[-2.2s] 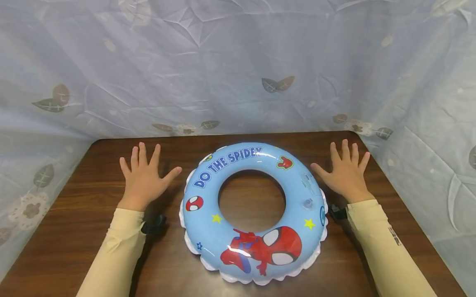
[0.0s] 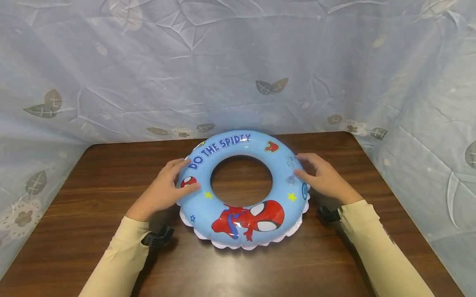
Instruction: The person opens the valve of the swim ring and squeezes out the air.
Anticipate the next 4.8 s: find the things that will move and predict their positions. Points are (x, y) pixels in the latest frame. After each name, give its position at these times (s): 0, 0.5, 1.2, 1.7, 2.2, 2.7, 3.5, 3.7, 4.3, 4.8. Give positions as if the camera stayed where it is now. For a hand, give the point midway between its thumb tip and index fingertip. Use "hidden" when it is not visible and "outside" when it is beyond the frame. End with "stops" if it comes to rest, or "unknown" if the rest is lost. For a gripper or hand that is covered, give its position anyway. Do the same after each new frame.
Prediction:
left hand: (195, 172) (202, 185) stops
right hand: (294, 165) (289, 178) (287, 177) stops

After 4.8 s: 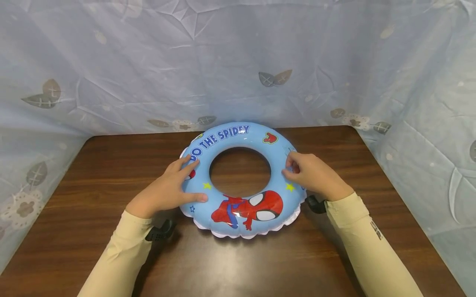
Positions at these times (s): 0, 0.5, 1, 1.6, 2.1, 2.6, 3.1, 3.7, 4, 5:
right hand: (286, 172) (286, 173) (287, 172) (287, 171) (290, 167) (291, 167) stops

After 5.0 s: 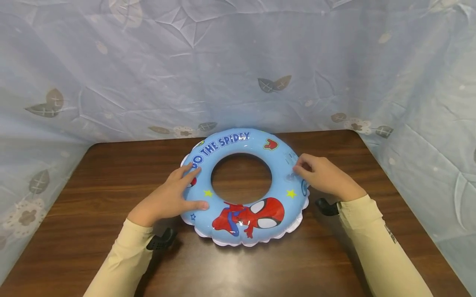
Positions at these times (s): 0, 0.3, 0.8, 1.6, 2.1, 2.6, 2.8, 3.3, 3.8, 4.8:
right hand: (294, 170) (294, 175) (292, 178) (289, 169) (285, 168) (285, 169) (285, 169) (285, 169) (285, 168) (254, 204)

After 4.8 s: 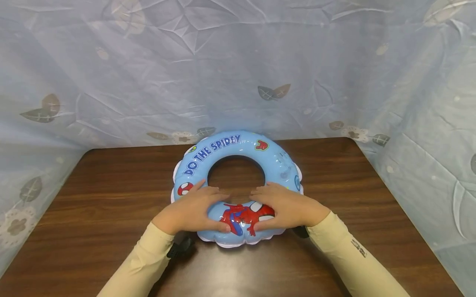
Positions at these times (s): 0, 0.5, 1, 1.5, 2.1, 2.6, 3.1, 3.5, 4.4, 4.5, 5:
left hand: (229, 211) (231, 217) (230, 217) (232, 216) (231, 221) stops

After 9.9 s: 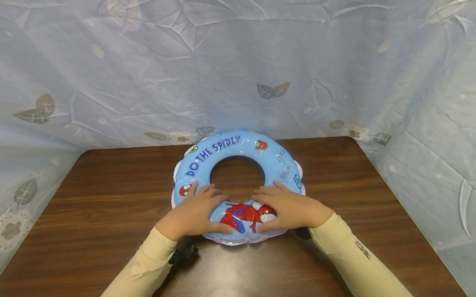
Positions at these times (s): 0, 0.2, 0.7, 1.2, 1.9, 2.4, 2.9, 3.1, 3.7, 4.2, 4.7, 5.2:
left hand: (230, 212) (230, 211) (233, 209) (228, 205) (229, 209) (229, 209) (229, 208) (233, 210) (239, 220) stops
right hand: (254, 213) (253, 212) (252, 211) (254, 215) (253, 215) (253, 216) (253, 216) (253, 214) (249, 218) (247, 220) unknown

